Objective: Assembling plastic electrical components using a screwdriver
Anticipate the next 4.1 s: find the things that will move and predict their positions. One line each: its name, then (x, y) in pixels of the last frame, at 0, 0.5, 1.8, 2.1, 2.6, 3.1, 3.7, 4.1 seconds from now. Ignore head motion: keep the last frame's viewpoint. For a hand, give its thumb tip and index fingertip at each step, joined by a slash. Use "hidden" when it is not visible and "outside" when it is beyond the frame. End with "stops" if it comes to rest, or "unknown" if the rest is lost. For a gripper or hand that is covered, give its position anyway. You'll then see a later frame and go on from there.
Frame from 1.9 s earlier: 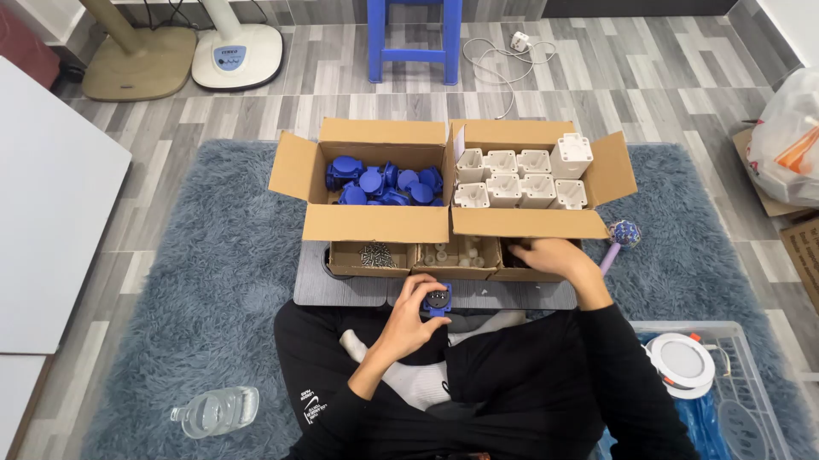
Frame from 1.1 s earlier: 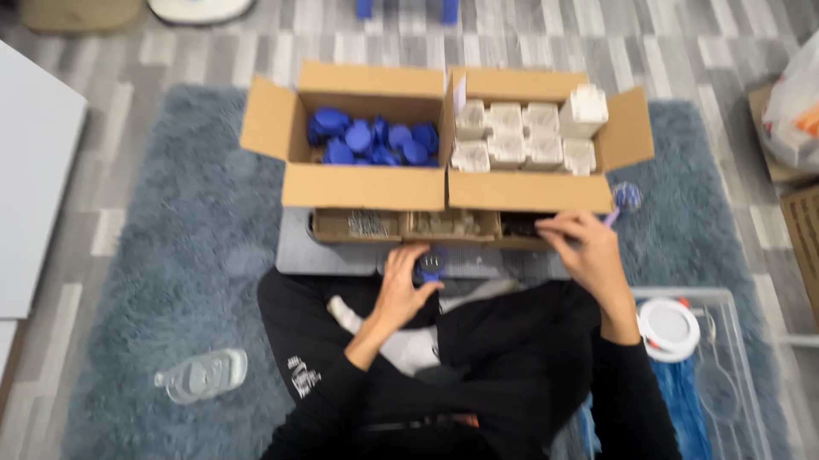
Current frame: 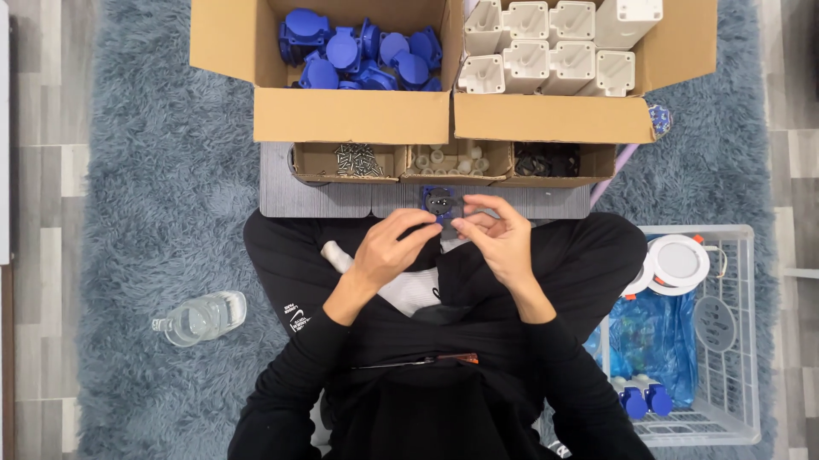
black rubber gasket: (444, 213) (437, 205) (440, 200) (440, 199) (440, 199) (432, 197) stops
left hand: (432, 224)/(441, 226) (422, 206)/(427, 206) (426, 207)/(428, 208) (426, 208)/(428, 209) (438, 222)/(427, 206) (442, 217)/(420, 176) (444, 220)/(422, 179) (442, 224)/(422, 182)
right hand: (455, 224)/(465, 197) (454, 211)/(450, 207) (458, 208)/(452, 208) (460, 207)/(451, 205) (458, 212)/(449, 209) (458, 209)/(451, 208) (456, 211)/(449, 208) (451, 216)/(447, 214)

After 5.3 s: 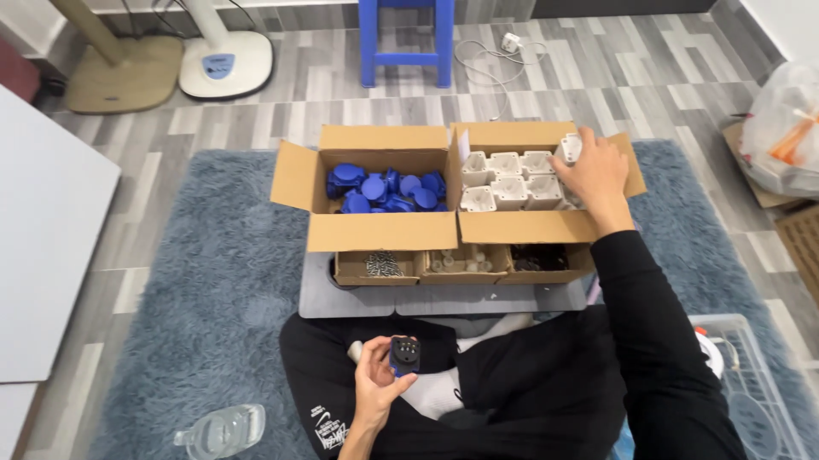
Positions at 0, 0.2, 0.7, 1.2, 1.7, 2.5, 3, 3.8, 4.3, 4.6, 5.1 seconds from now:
blue lidded socket with black core: (404, 355) (401, 349) (419, 338) (460, 355) (466, 355) (437, 358) (406, 351) stops
black rubber gasket: (404, 355) (401, 350) (419, 338) hidden hidden hidden hidden hidden hidden hidden hidden
white plastic socket housing: (572, 152) (579, 153) (489, 330) (479, 354) (480, 355) (450, 354) (426, 346) stops
left hand: (415, 383)/(391, 342) (408, 373)/(393, 334) (430, 363)/(417, 319) (464, 375)/(468, 342) (472, 380)/(470, 341) (445, 355)/(442, 324) (419, 347)/(418, 324) (421, 357)/(418, 332) (419, 351)/(418, 332) stops
right hand: (552, 157)/(584, 131) (567, 157)/(596, 125) (488, 356)/(484, 312) (464, 377)/(462, 336) (469, 378)/(466, 336) (450, 377)/(439, 339) (466, 279)/(461, 253) (447, 254)/(460, 263) (445, 253)/(458, 243) (448, 254)/(455, 244) (444, 249)/(456, 231)

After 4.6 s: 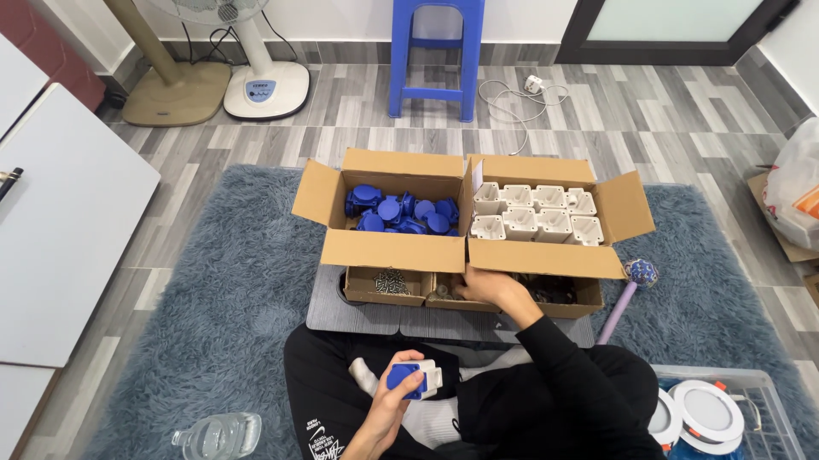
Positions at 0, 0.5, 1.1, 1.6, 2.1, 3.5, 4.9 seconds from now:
blue lidded socket with black core: (406, 379) (406, 378) (401, 376) (409, 378) (422, 381) (442, 345) (446, 324)
white plastic socket housing: (429, 378) (430, 377) (424, 374) (428, 376) (431, 368) (438, 348) (443, 330)
small translucent plastic plug: hidden hidden (478, 316) (444, 376) (451, 378) hidden hidden
left hand: (420, 378)/(422, 360) (421, 376)/(424, 359) (416, 372)/(418, 358) (423, 378)/(424, 360) (444, 391)/(432, 360) (452, 363)/(443, 325) (440, 369)/(412, 334)
right hand: (461, 285)/(468, 276) (457, 281)/(471, 264) (477, 328)/(470, 310) (450, 390)/(442, 374) (455, 387)/(452, 381) outside (513, 409)/(513, 387)

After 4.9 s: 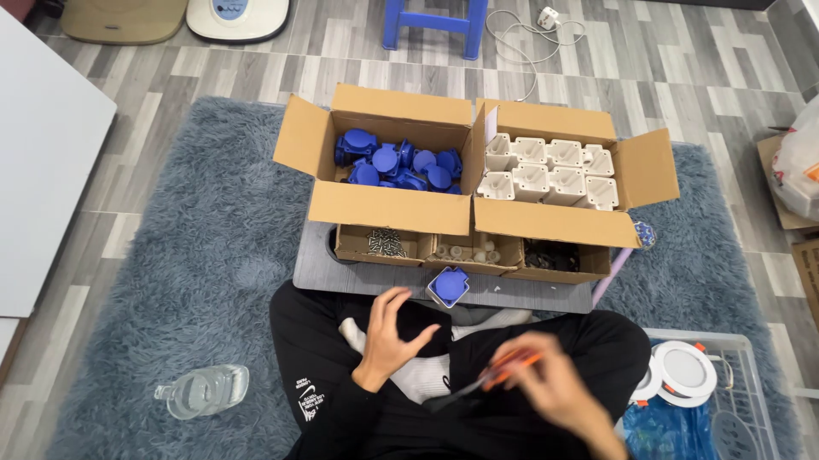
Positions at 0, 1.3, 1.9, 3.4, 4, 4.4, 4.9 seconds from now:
orange-handled screwdriver: (490, 378) (456, 247) (495, 235) (504, 245) (512, 247) (512, 250) (534, 252)
small metal screw: hidden hidden (403, 241) (419, 248) (411, 253) (411, 263) (442, 291)
left hand: (435, 326)/(408, 291) (401, 298)/(391, 283) (404, 247)/(407, 232) (406, 252)/(413, 247) (408, 255)/(407, 254) (411, 268)/(404, 265) (452, 298)/(446, 284)
right hand: (511, 369)/(511, 347) (468, 250)/(484, 229) (537, 227)/(551, 215) (543, 241)/(560, 225) (558, 245)/(574, 228) (546, 249)/(574, 222) (560, 239)/(605, 190)

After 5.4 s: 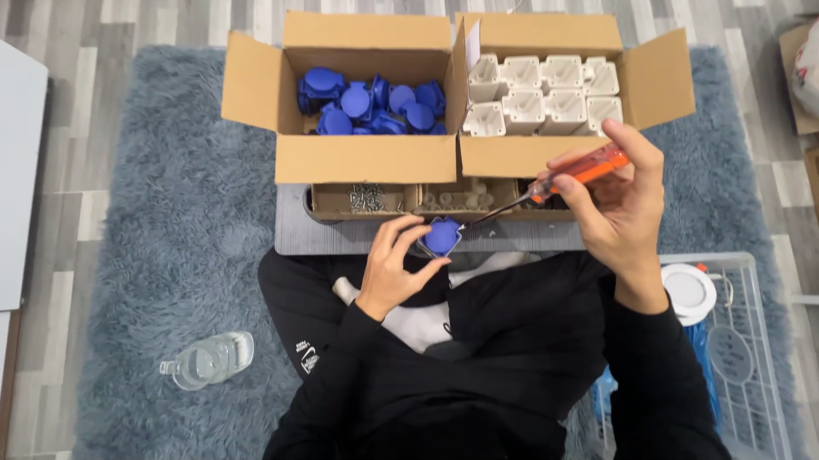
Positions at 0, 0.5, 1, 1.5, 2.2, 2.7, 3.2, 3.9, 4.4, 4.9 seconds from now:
orange-handled screwdriver: (537, 192) (509, 207) (490, 204) (489, 211) (489, 209) (489, 205) (490, 213) (484, 215) stops
small metal screw: (462, 229) (458, 240) (457, 244) (456, 245) (459, 242) stops
right hand: (559, 183)/(607, 128) (513, 198)/(536, 140) (495, 207)/(499, 148) (505, 215)/(484, 156) (481, 207)/(471, 153) (479, 206)/(477, 160) (513, 216)/(478, 157) (493, 224)/(466, 175) (468, 208)/(465, 161) (495, 219)/(460, 171)

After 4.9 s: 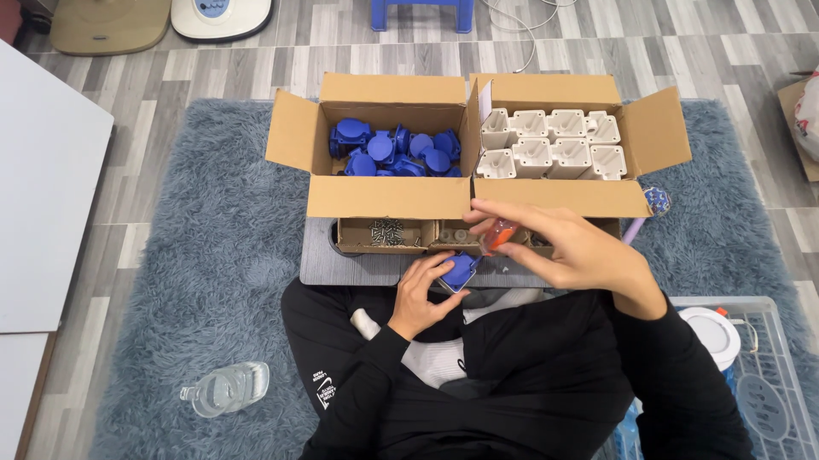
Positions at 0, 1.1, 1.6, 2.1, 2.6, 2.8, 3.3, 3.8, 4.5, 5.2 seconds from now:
orange-handled screwdriver: (493, 240) (493, 237) (494, 241) (490, 239) (490, 245) (489, 245) (494, 237) (500, 233) (451, 239) (467, 233)
left hand: (467, 289)/(456, 261) (467, 288)/(455, 262) (466, 288)/(455, 262) (467, 288)/(454, 261) (465, 287)/(454, 261) (465, 288)/(454, 261) (466, 287)/(453, 261) (468, 286)/(454, 261) (474, 297)/(456, 265) (406, 245)/(399, 225)
right hand: (506, 247)/(474, 204) (487, 242)/(476, 205) (508, 246)/(473, 197) (478, 237)/(470, 200) (494, 252)/(470, 220) (480, 257)/(470, 217) (482, 238)/(487, 199) (526, 237)/(558, 205) (455, 246)/(471, 227) (486, 231)/(510, 209)

